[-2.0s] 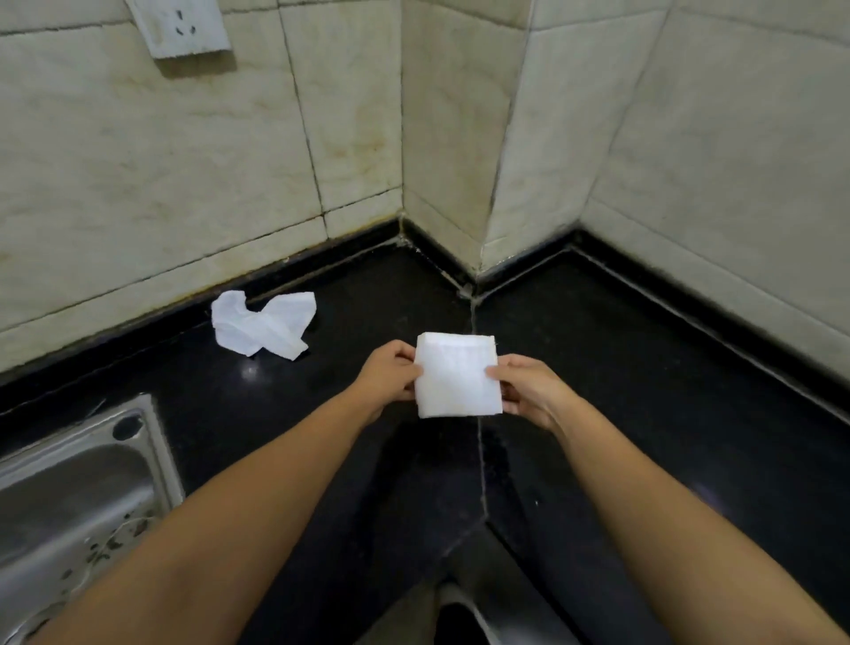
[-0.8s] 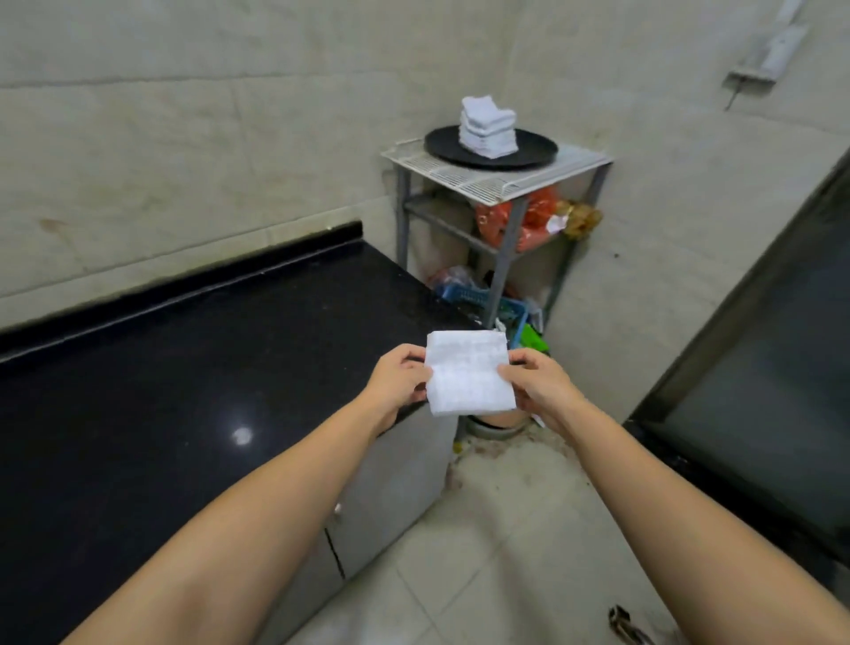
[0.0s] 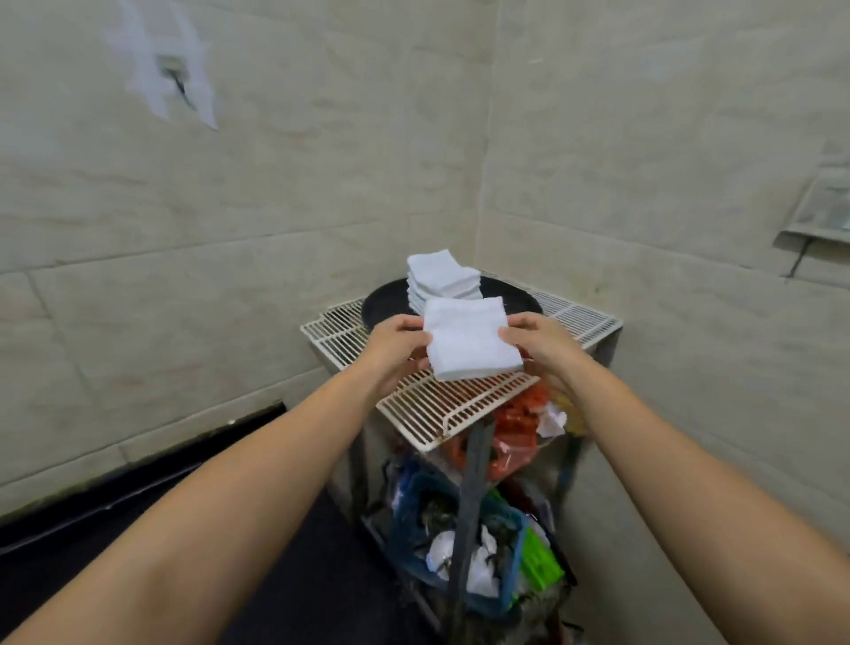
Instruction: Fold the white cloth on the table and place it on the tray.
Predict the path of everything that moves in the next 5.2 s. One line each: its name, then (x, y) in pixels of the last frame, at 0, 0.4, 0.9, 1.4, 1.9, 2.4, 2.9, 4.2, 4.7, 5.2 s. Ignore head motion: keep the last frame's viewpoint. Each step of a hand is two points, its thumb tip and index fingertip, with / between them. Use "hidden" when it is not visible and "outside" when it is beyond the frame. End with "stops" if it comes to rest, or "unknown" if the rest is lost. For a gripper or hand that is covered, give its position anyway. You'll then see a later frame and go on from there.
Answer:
white cloth: (470, 338) (455, 239) (451, 257) (467, 251) hidden hidden hidden hidden hidden hidden
left hand: (432, 341)/(434, 328) (424, 253)/(420, 241) (416, 274)/(410, 268) (350, 296)/(343, 292) outside unknown
right hand: (499, 334)/(496, 327) (465, 238)/(467, 234) (455, 264)/(461, 260) (403, 243)/(395, 241) outside unknown

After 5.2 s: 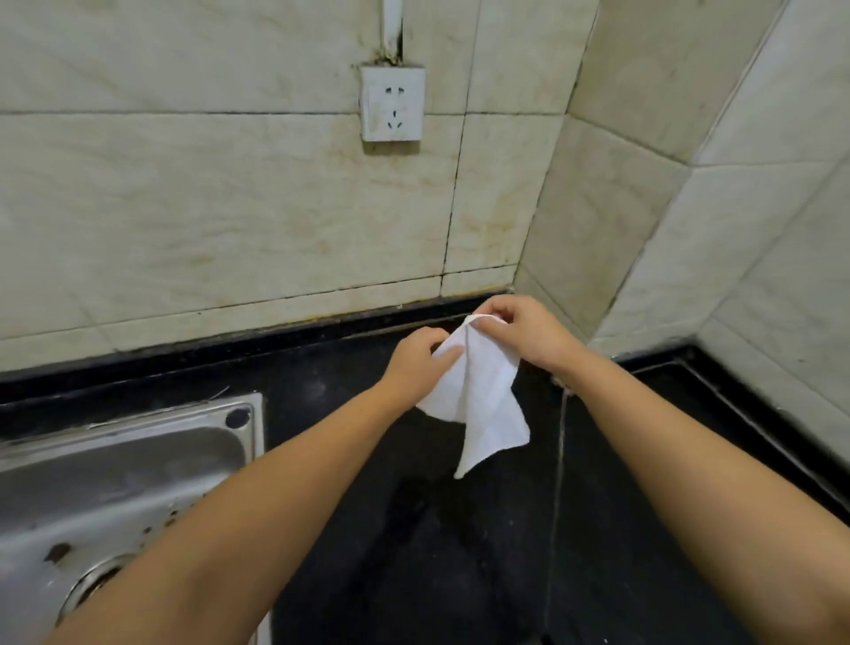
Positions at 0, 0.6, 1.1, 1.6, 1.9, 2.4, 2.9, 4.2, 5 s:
white cloth: (479, 391) (466, 377) (439, 481) (433, 462) (432, 461) (430, 468) (430, 464) (459, 453) (593, 562)
left hand: (460, 345)/(456, 356) (412, 331)/(412, 347) (387, 508)/(372, 513) (366, 443)/(366, 453) (363, 443)/(363, 441) (365, 467)/(360, 469) (356, 454)/(369, 449) (431, 445)/(415, 450) (546, 511)/(550, 501)
right hand: (476, 318)/(470, 327) (541, 344)/(534, 351) (520, 512)/(518, 513) (487, 424)/(489, 430) (483, 425)/(486, 420) (368, 542)/(370, 517) (388, 504)/(391, 507) (477, 441)/(485, 434) (626, 560)/(625, 556)

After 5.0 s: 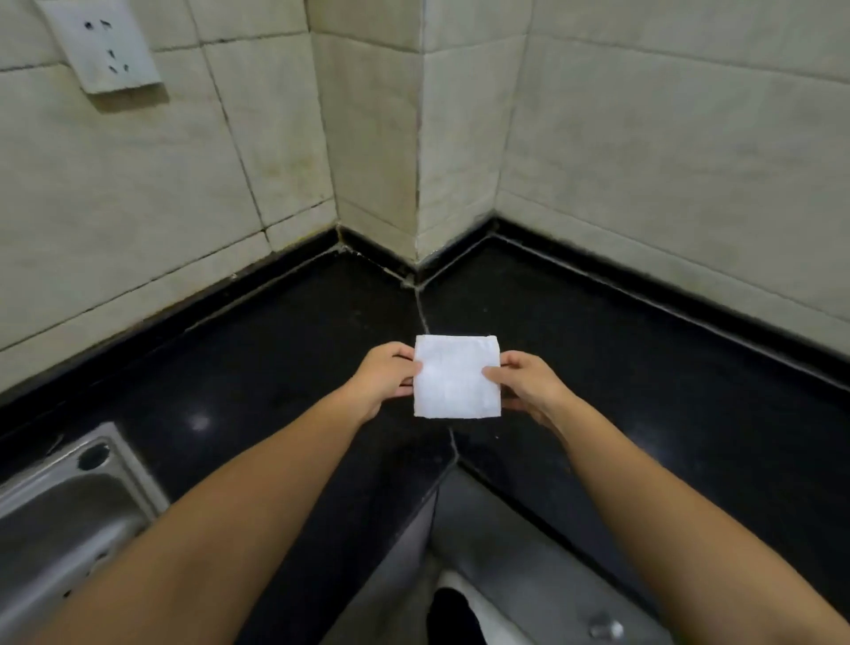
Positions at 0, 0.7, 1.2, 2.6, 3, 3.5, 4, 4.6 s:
white cloth: (457, 376) outside hidden hidden hidden hidden hidden hidden
left hand: (420, 369)/(422, 362) outside unknown
right hand: (484, 371)/(483, 369) outside unknown

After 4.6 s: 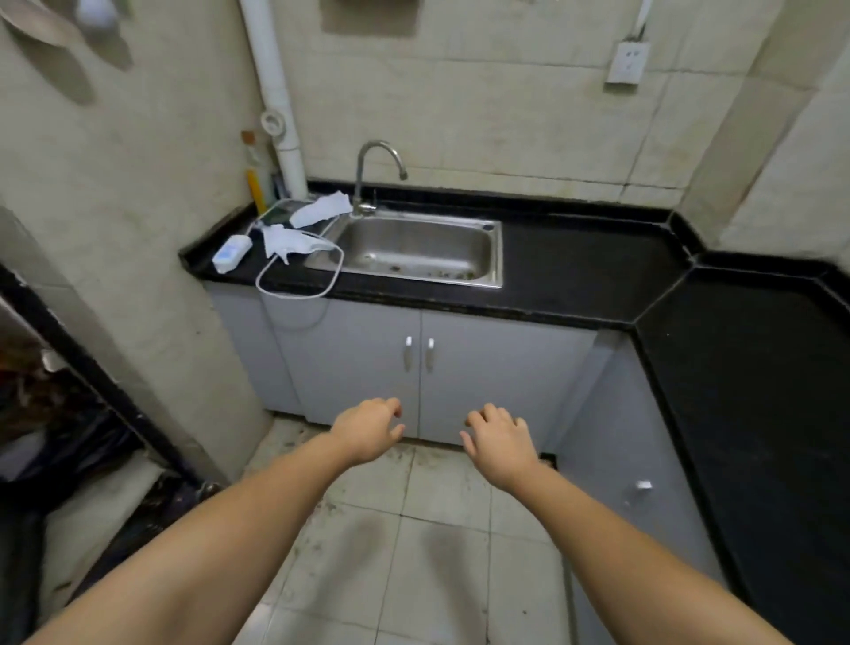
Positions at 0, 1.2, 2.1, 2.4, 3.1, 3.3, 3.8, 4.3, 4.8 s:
white cloth: (288, 242) (278, 202) (319, 177) (377, 179) (593, 186) (615, 180) (610, 226) stops
left hand: (404, 420)/(396, 409) (287, 247)/(284, 246) (300, 208)/(304, 208) (385, 199)/(382, 195) (550, 196)/(546, 204) (569, 183)/(564, 194) (559, 259)/(560, 263) stops
right hand: (462, 427)/(471, 420) (318, 245)/(316, 241) (344, 177)/(341, 182) (398, 168)/(398, 179) (628, 170)/(622, 179) (658, 180)/(652, 187) (636, 270)/(632, 275) (628, 271)/(627, 275) (574, 259)/(570, 263)

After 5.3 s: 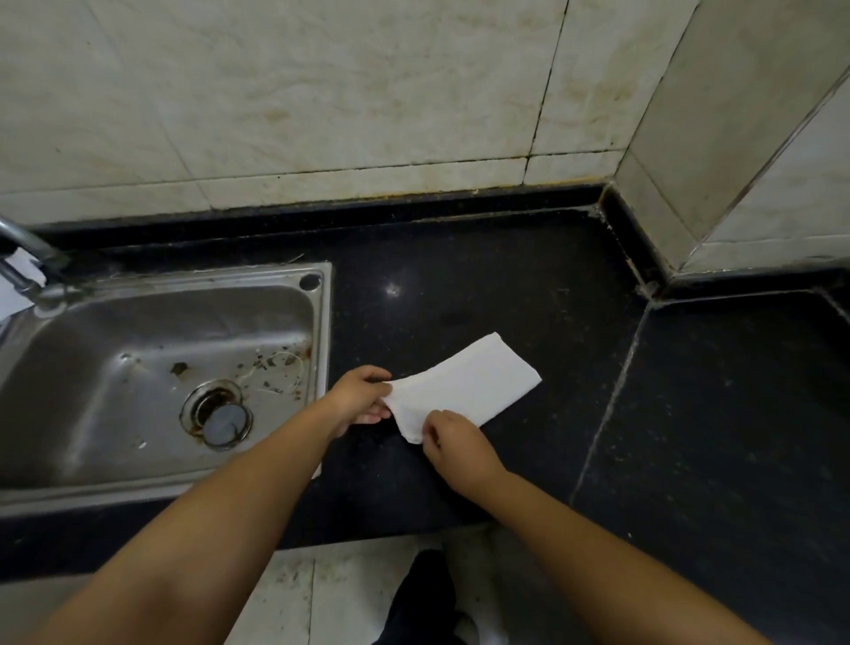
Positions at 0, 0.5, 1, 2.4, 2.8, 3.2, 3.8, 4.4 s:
white cloth: (464, 386) (485, 373) (492, 380) (606, 459) outside hidden hidden hidden
left hand: (390, 386)/(394, 377) (466, 344)/(474, 342) (497, 335)/(489, 334) (575, 417)/(582, 418) outside unknown
right hand: (427, 428)/(429, 432) (521, 387)/(521, 396) (556, 377)/(553, 375) (656, 450)/(650, 454) outside unknown

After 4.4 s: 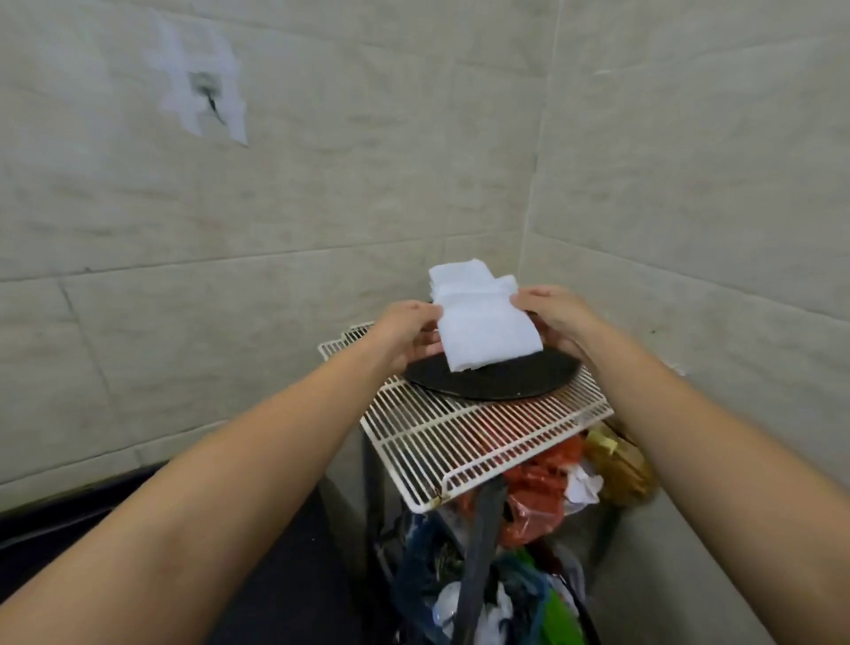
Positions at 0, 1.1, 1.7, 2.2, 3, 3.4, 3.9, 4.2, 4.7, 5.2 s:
white cloth: (486, 326) (468, 276) hidden hidden hidden hidden hidden hidden hidden hidden
left hand: (442, 311)/(442, 311) (417, 277)/(411, 283) outside unknown
right hand: (509, 301)/(509, 298) (481, 234)/(478, 233) outside unknown

